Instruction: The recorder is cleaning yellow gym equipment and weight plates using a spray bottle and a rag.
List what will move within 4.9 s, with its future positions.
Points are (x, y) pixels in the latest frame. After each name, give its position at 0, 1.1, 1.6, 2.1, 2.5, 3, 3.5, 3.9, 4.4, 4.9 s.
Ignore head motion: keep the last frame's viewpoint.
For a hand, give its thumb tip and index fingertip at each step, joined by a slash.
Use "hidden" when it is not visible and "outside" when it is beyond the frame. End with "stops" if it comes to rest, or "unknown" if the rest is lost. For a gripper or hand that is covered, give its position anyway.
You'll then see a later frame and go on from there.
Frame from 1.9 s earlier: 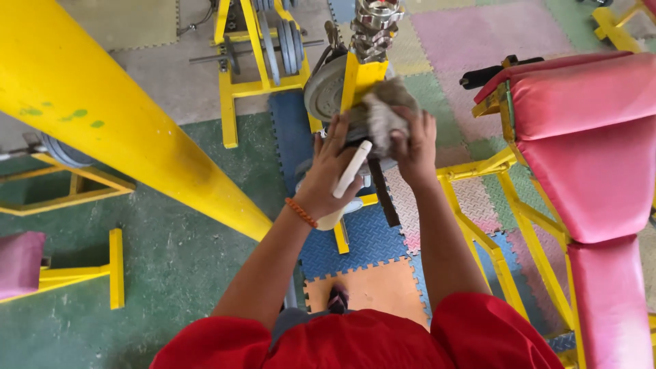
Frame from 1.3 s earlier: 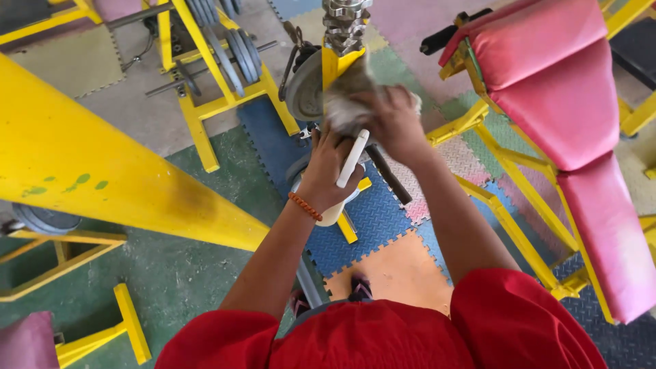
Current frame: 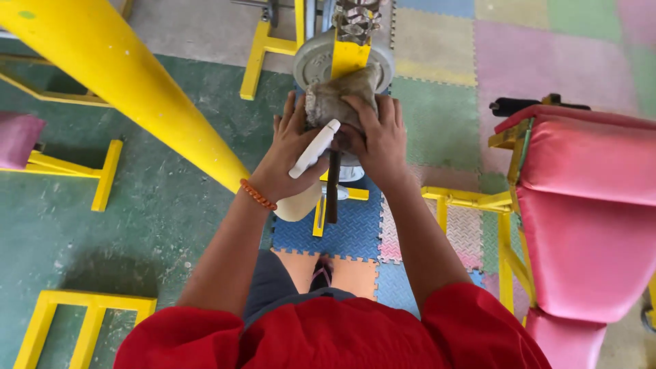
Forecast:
grey cleaning rag: (340, 97) (384, 123) (369, 90) (422, 137) (378, 92) (428, 147) (383, 112) (411, 180) (416, 114) (454, 164)
white spray bottle: (304, 180) (293, 187) (289, 171) (323, 183) (318, 182) (314, 183) (324, 186) (356, 194) (340, 202) (365, 203)
large grey weight plate: (336, 123) (336, 128) (344, 117) (373, 125) (375, 125) (379, 125) (373, 128) (392, 134) (386, 139) (408, 144)
left hand: (323, 162)/(334, 136) (317, 163)/(330, 152) (313, 159)/(327, 134) (351, 166)/(361, 157) (343, 162)/(357, 149) (340, 160)/(350, 155) (348, 171)/(364, 152) (381, 178)/(387, 161) (363, 186)/(379, 162) (393, 186)/(397, 173)
right hand: (337, 130)/(345, 96) (379, 150)/(388, 125) (374, 123)/(373, 90) (422, 147)/(436, 126) (363, 144)/(360, 103) (390, 159)/(441, 135) (390, 135)/(394, 93) (413, 175)/(405, 166) (401, 164)/(418, 113) (452, 177)/(464, 155)

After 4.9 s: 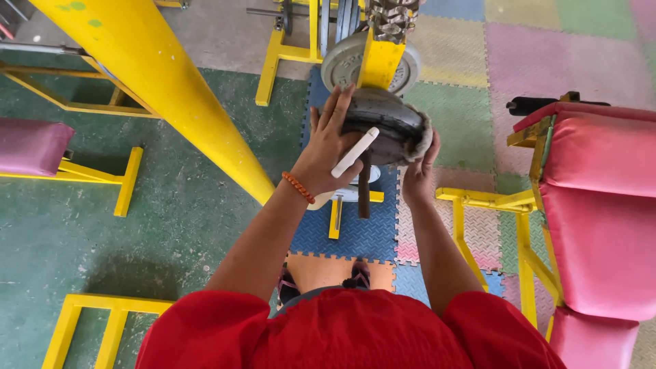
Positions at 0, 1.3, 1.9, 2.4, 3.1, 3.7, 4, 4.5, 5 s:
grey cleaning rag: (420, 136) (409, 119) (388, 105) (357, 84) (339, 88) (402, 131) (366, 110) (402, 130) (386, 139)
white spray bottle: (334, 176) (295, 164) (304, 164) (294, 163) (270, 176) (288, 168) (311, 170) (304, 170) (273, 194)
large grey weight plate: (374, 118) (357, 101) (346, 103) (336, 99) (314, 109) (349, 113) (339, 110) (344, 114) (271, 124)
left hand: (360, 158)/(364, 145) (322, 153)/(336, 142) (333, 152)/(340, 139) (315, 148)/(327, 125) (296, 153)/(304, 137) (326, 145)/(336, 134) (344, 153)/(349, 133) (333, 155)/(340, 145) (302, 166)/(311, 146)
right hand: (419, 149)/(430, 126) (408, 127)/(416, 105) (380, 135)/(402, 104) (356, 119)/(370, 79) (341, 127)/(355, 88) (380, 154)/(397, 127) (379, 127)/(376, 99) (393, 147)/(390, 141) (382, 155)/(393, 134)

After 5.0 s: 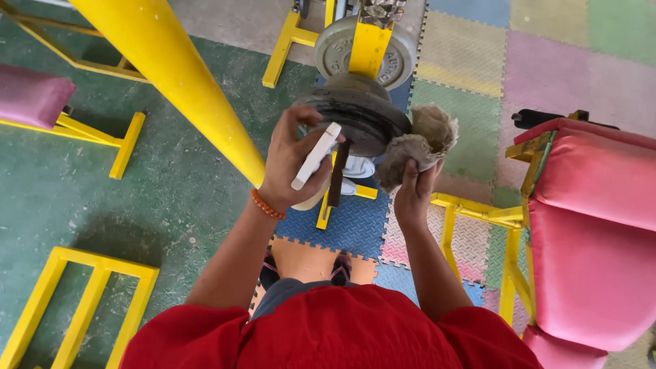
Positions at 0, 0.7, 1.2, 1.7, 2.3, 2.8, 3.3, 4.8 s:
grey cleaning rag: (418, 146) (425, 104) (453, 143) (485, 176) (468, 164) (444, 193) (355, 161) (327, 118)
white spray bottle: (312, 178) (386, 179) (462, 173) (533, 153) (522, 119) (325, 72) stops
small dark weight plate: (351, 133) (351, 133) (351, 133) (351, 133) (351, 133) (351, 133) (351, 133) (280, 91)
left hand: (332, 158)/(344, 139) (423, 153)/(437, 136) (466, 199)/(459, 162) (469, 216)/(490, 185) (458, 193)/(481, 172) (430, 198)/(448, 174) (325, 132)/(329, 101) (284, 70)/(268, 96)
right hand: (411, 161)/(426, 142) (434, 163)/(469, 157) (394, 210)/(433, 188) (448, 208)/(478, 205) (455, 206)/(514, 204) (461, 218)/(477, 209) (365, 152)/(361, 151) (327, 119)/(343, 107)

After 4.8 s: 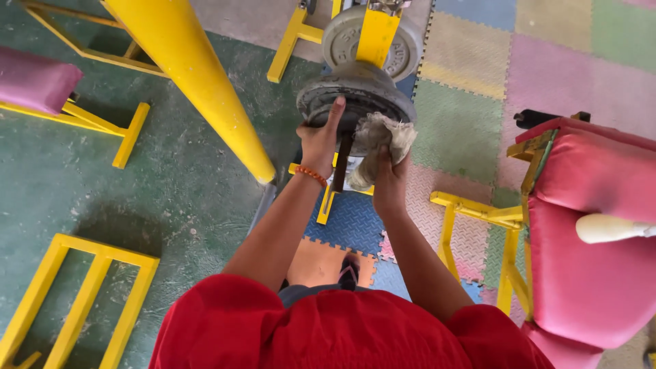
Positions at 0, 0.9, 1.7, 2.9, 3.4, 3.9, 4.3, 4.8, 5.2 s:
grey cleaning rag: (382, 144) (416, 90) (338, 107) (377, 138) (378, 130) (381, 139) (369, 127) (363, 135) (372, 129)
small dark weight plate: (348, 125) (335, 136) (340, 131) (343, 131) (347, 140) (347, 136) (347, 130) (345, 134) (343, 127)
left hand: (346, 97)/(312, 120) (348, 145)/(343, 119) (347, 140)/(340, 120) (346, 141)/(339, 76) (348, 142)/(335, 121) (346, 145)/(335, 124) (343, 142)/(331, 121) (340, 147)/(331, 129) (335, 138)/(319, 109)
right hand: (384, 145)/(401, 130) (398, 113)/(424, 82) (352, 133)/(348, 99) (372, 151)/(382, 131) (374, 145)/(384, 122) (366, 150)/(386, 128) (370, 151)/(379, 122) (357, 160)/(373, 128) (363, 138)/(373, 114)

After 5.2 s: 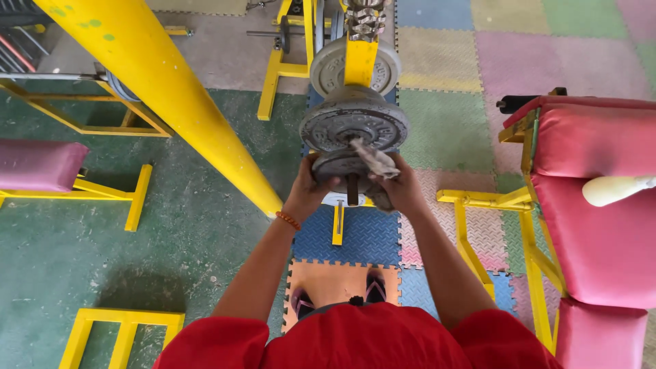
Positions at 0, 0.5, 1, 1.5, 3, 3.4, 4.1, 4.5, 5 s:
grey cleaning rag: (377, 167) (350, 174) (390, 186) (345, 171) (391, 169) (394, 158) (397, 183) (423, 119) (362, 109)
small dark weight plate: (352, 169) (356, 180) (363, 173) (354, 182) (361, 162) (364, 167) (362, 171) (359, 177) (341, 179)
large grey weight plate: (354, 126) (354, 126) (354, 126) (354, 126) (354, 126) (354, 126) (354, 126) (354, 126) (337, 136)
left hand: (345, 180)/(327, 155) (331, 181)/(336, 139) (350, 176)/(342, 162) (334, 183)/(335, 150) (344, 171)/(342, 157) (344, 171)/(340, 159) (358, 174)/(350, 148) (363, 180)/(358, 153) (338, 171)/(323, 152)
right hand: (370, 175)/(377, 153) (360, 180)/(359, 152) (387, 191)/(391, 181) (372, 179)/(363, 152) (379, 179)/(386, 165) (395, 180)/(400, 148) (394, 195)/(394, 186) (414, 131)/(415, 117) (361, 135)/(370, 106)

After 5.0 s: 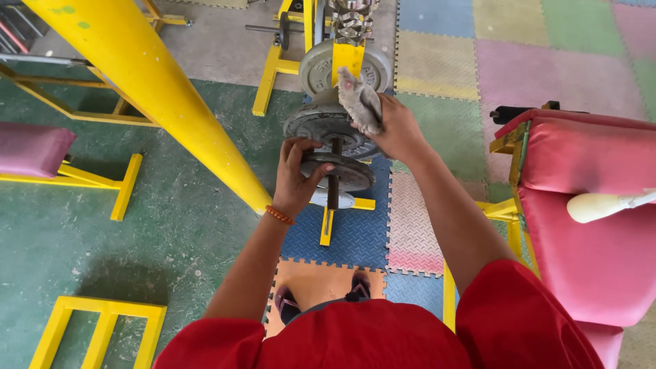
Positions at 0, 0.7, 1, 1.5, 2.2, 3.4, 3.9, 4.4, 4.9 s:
grey cleaning rag: (360, 103) (372, 126) (395, 138) (386, 94) (402, 140) (396, 150) (331, 116) (394, 149) (338, 113)
small dark weight plate: (337, 172) (338, 176) (345, 184) (361, 171) stops
large grey weight plate: (334, 130) (336, 139) (344, 148) (360, 139) (365, 132) (358, 137) (347, 136) (358, 138) (349, 142)
left hand: (334, 165)/(320, 146) (343, 177)/(328, 155) (345, 184)/(322, 149) (347, 136)/(339, 112) (339, 123)/(338, 98) (334, 126)/(343, 104) (318, 125)/(322, 108) (338, 124)/(348, 106) (330, 123)/(331, 106)
right hand: (358, 129)/(368, 100) (365, 140)/(378, 143) (386, 162)/(400, 157) (376, 132)/(385, 110) (402, 156)/(405, 125) (394, 160)/(395, 142) (348, 135)/(345, 100) (389, 167)/(396, 143) (362, 133)/(356, 99)

